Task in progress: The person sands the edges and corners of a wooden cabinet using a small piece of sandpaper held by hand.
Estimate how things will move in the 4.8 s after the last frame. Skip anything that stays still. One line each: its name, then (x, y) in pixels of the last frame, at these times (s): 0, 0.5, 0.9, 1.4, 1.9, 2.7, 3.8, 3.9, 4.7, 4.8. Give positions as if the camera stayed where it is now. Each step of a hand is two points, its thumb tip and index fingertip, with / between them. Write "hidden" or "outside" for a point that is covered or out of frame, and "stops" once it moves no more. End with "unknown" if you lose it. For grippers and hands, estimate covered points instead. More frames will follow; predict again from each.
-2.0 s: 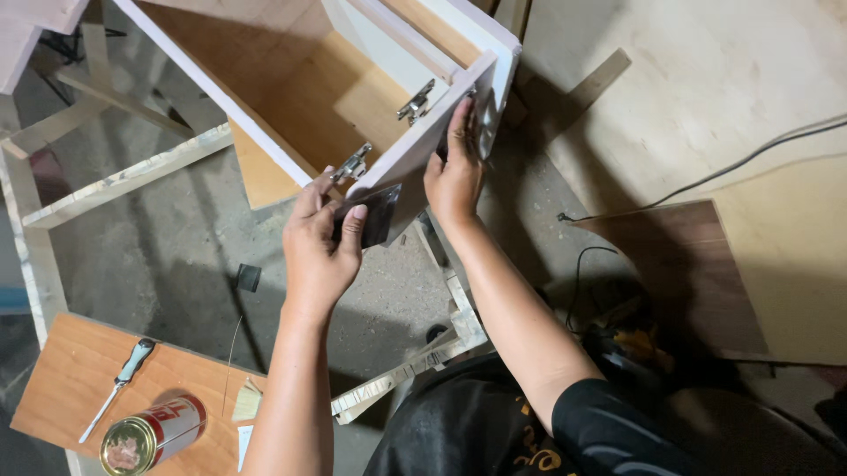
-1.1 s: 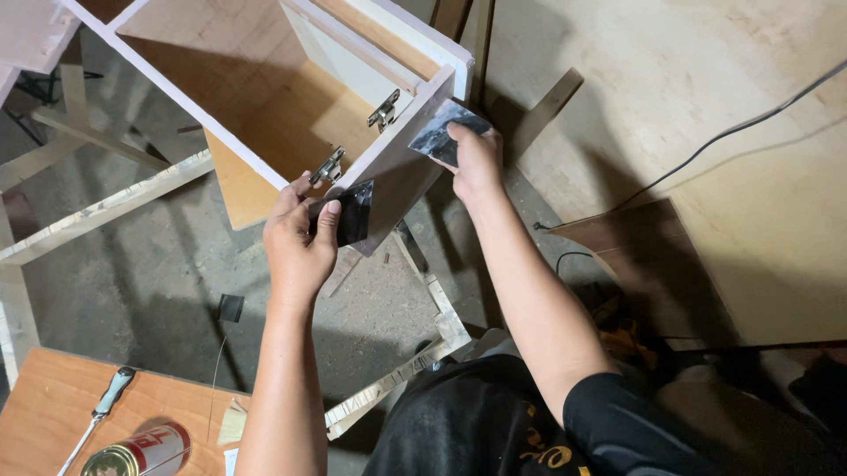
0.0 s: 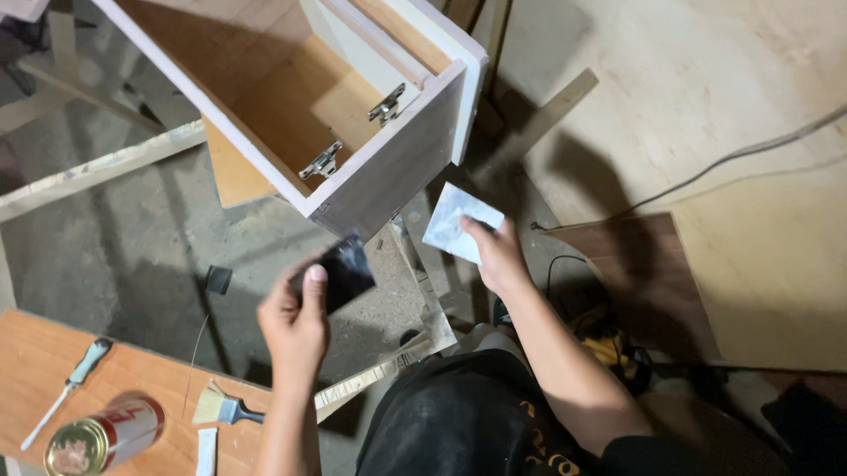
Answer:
dark metal scraper blade: (337, 274) (421, 301) (459, 297) (467, 292) (481, 292) (507, 276) (456, 270) (435, 269) (389, 335) (389, 334)
putty-smeared metal scraper blade: (462, 223) (463, 304) (482, 273) (512, 267) (544, 257) (565, 215) (538, 282) (522, 264) (457, 187) (457, 186)
left hand: (316, 271)/(322, 263) (409, 294)/(410, 289) (443, 295)/(435, 287) (451, 287)/(439, 280) (468, 284)/(461, 280) (501, 263)/(496, 255) (445, 257)/(441, 256) (420, 261)/(417, 260) (382, 321)/(382, 313) (382, 320)/(382, 311)
right hand: (451, 216)/(465, 204) (474, 307)/(446, 305) (507, 278)/(478, 281) (522, 283)/(485, 263) (546, 260)/(531, 261) (567, 212)/(559, 195) (541, 282)/(522, 270) (526, 259)/(511, 246) (456, 181)/(468, 179) (456, 179)/(468, 178)

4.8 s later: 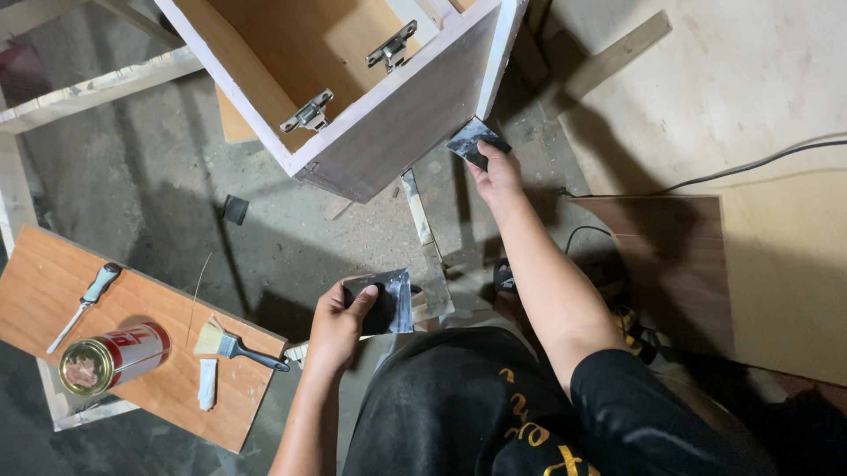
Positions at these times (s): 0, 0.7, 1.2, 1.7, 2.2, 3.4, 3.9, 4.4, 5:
dark metal scraper blade: (380, 301) (317, 223) (333, 197) (325, 195) (331, 189) (328, 192) (330, 189) stops
putty-smeared metal scraper blade: (476, 144) (467, 139) (462, 143) (464, 140) (485, 147) (463, 140) (464, 130) (479, 165) (463, 144)
left hand: (374, 288)/(375, 277) (321, 219)/(329, 202) (324, 195)/(337, 189) (321, 190)/(332, 182) (321, 193)/(333, 184) (320, 197)/(333, 184) (320, 193)/(330, 183) (329, 193)/(343, 179) (328, 191)/(341, 179)
right hand: (476, 136)/(491, 135) (465, 128)/(468, 134) (452, 139)/(465, 130) (454, 140)/(463, 133) (478, 147)/(490, 138) (468, 136)/(471, 138) (471, 126)/(470, 128) (482, 162)/(488, 163) (469, 133)/(471, 137)

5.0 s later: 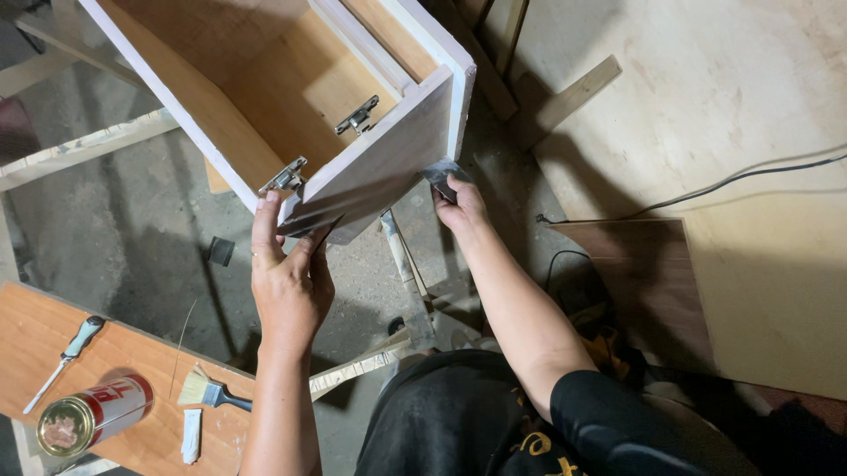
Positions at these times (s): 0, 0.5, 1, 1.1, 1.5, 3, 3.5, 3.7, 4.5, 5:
dark metal scraper blade: (324, 234) (368, 280) (488, 279) (495, 279) (506, 286) (477, 288) (450, 265) (432, 261) (328, 268) (329, 261)
putty-smeared metal scraper blade: (445, 180) (497, 230) (534, 295) (539, 290) (547, 273) (532, 241) (534, 245) (524, 188) (460, 178) (459, 174)
left hand: (317, 236)/(329, 224) (365, 293)/(365, 273) (482, 271)/(478, 253) (494, 270)/(488, 252) (506, 272)/(495, 255) (469, 273)/(468, 261) (446, 253)/(443, 242) (429, 264)/(423, 255) (327, 268)/(335, 261) (320, 265)/(326, 261)
right hand: (449, 170)/(452, 173) (498, 236)/(499, 227) (547, 298)/(513, 301) (555, 295)/(521, 302) (553, 281)/(532, 283) (539, 242)/(528, 243) (537, 253)/(519, 243) (514, 196)/(518, 185) (460, 179)/(470, 178) (458, 172)/(467, 169)

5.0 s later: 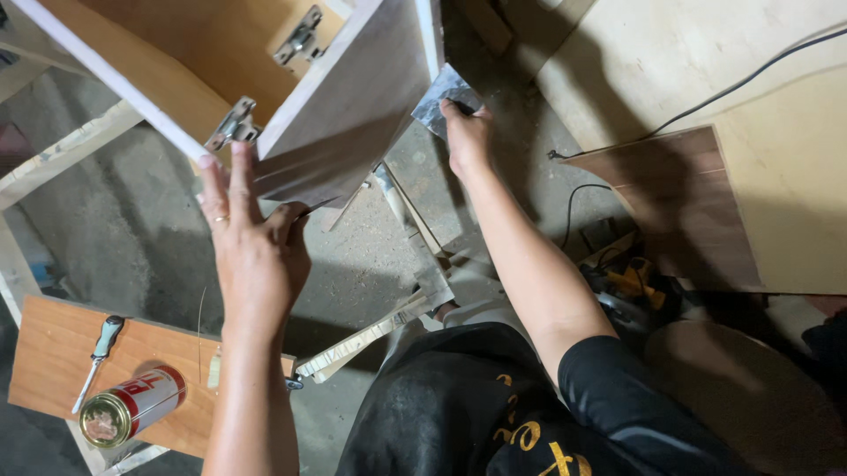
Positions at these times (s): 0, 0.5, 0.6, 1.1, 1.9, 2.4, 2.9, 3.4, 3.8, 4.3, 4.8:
dark metal scraper blade: (310, 210) (310, 203) (308, 202) (313, 200) (309, 202) (311, 201) (315, 202) (415, 272) (423, 282) (438, 280) (452, 266)
putty-smeared metal scraper blade: (446, 102) (444, 97) (444, 94) (445, 87) (440, 79) (450, 52) (508, 207) (471, 115) (452, 55) (478, 240) (480, 247)
left hand: (299, 215)/(306, 211) (303, 213)/(306, 204) (306, 212)/(305, 202) (306, 212)/(305, 201) (303, 208)/(305, 198) (298, 204)/(299, 211) (301, 214)/(308, 203) (420, 274)/(422, 267) (423, 291)/(421, 281) (428, 281)/(424, 276) (447, 260)/(437, 251)
right hand: (444, 100)/(455, 95) (433, 93)/(437, 87) (431, 91)/(435, 85) (430, 83)/(437, 77) (428, 71)/(435, 67) (451, 56)/(448, 46) (497, 198)/(501, 198) (458, 104)/(466, 103) (450, 41)/(477, 39) (497, 250)/(459, 241) (506, 245)/(465, 264)

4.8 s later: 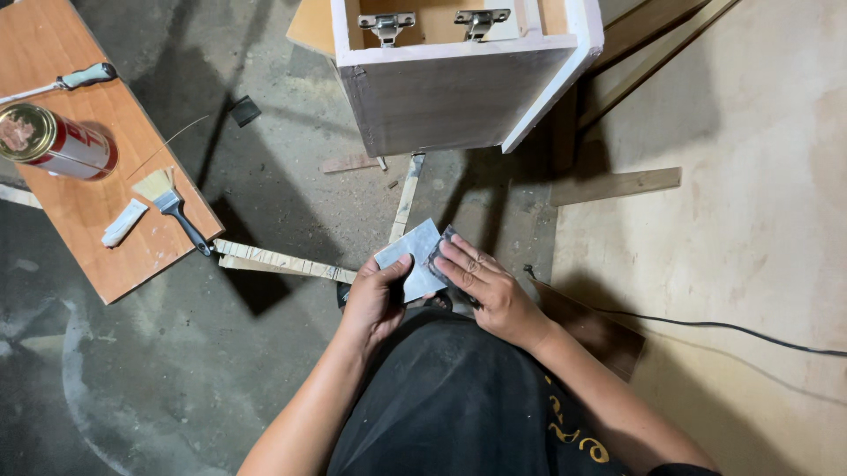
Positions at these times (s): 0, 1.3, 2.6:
dark metal scraper blade: (414, 262) (440, 239) (433, 219)
putty-smeared metal scraper blade: (450, 262) (485, 224) (474, 218)
left hand: (416, 254)/(413, 243) (438, 227)/(432, 217) (419, 214)/(422, 204)
right hand: (467, 277)/(431, 262) (500, 252)/(476, 234) (486, 234)/(459, 212)

